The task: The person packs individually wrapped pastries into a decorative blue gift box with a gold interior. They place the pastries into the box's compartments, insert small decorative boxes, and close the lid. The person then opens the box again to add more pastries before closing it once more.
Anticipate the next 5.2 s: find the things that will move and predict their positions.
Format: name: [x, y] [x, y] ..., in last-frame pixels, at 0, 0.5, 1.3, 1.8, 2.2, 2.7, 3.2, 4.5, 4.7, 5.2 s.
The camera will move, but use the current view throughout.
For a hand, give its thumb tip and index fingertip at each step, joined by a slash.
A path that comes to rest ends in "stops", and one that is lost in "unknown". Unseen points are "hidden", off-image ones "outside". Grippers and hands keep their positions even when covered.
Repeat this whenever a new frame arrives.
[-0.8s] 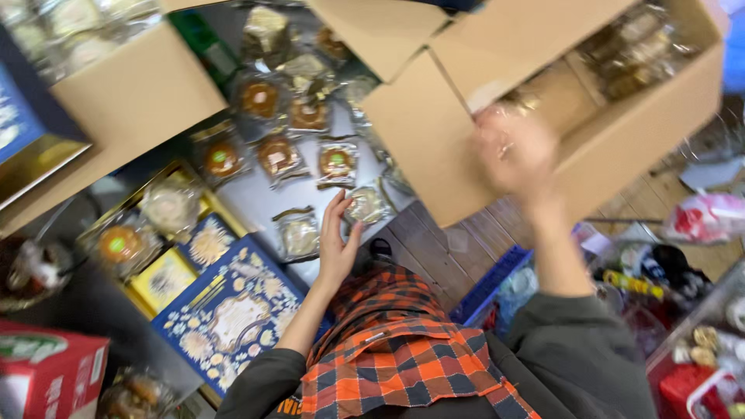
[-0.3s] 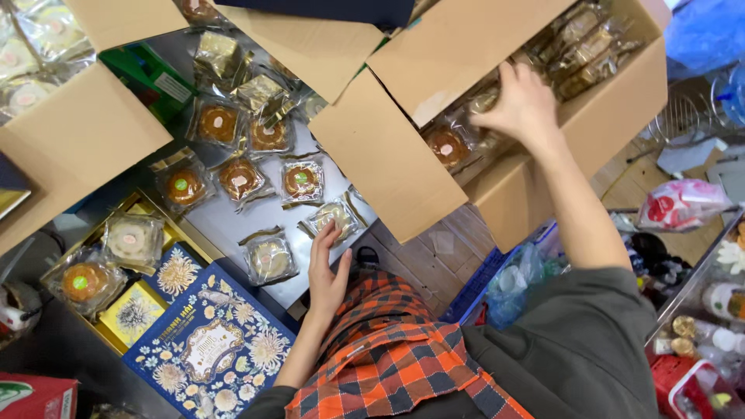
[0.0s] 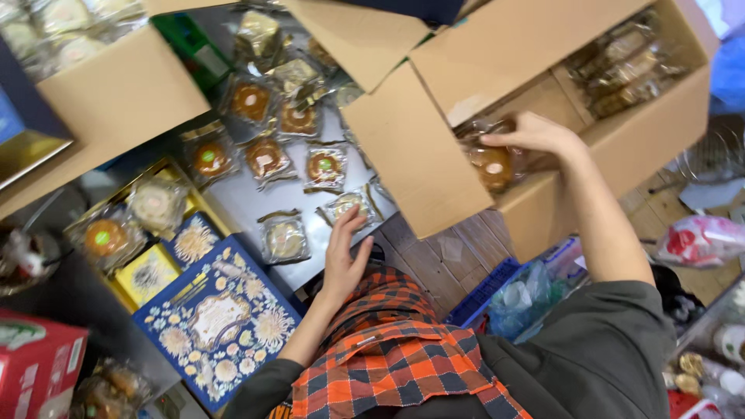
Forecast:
wrapped golden-brown mooncake: [492, 165] [528, 156] [521, 154] [521, 154] [521, 154] [518, 138] [525, 144] [241, 112] stops
wrapped golden-brown mooncake: hidden hidden [546, 111] [556, 111] [567, 100] [357, 203] [271, 135] [267, 141] stops
left hand: [370, 239]/[364, 218] [352, 251]/[345, 230] [300, 203]/[283, 178] [327, 221]/[317, 196] [371, 236]/[376, 211] [355, 211]/[365, 203] [278, 146]/[270, 142] outside outside outside
right hand: [484, 143]/[495, 138] [514, 143]/[541, 99] [536, 114]/[576, 84] [570, 134]/[568, 95] [592, 109]/[600, 97] [526, 139]/[521, 102] [545, 145]/[539, 130] [271, 218]/[252, 187] [247, 270]/[225, 245] [241, 292]/[226, 268]

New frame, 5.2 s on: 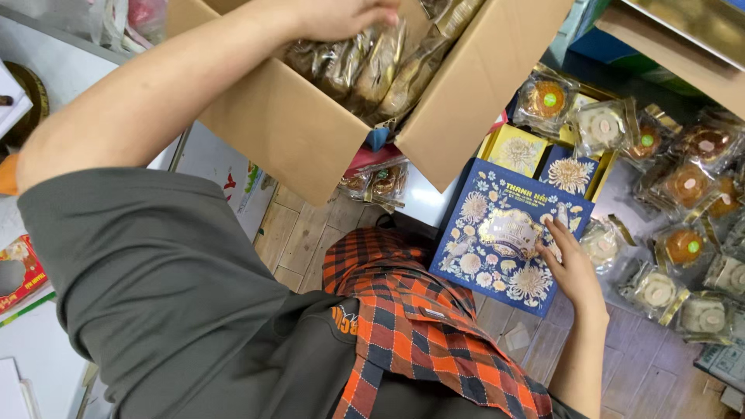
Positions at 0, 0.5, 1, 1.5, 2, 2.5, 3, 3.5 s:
bunch of wrapped mooncakes: [355, 64] [435, 95] [585, 152] [668, 206] outside [730, 237] [705, 224] outside
right hand: [539, 247]/[549, 220] [525, 232]/[511, 204] [524, 235]/[495, 202] [554, 238]/[540, 220] [729, 321]/[723, 262] outside outside unknown

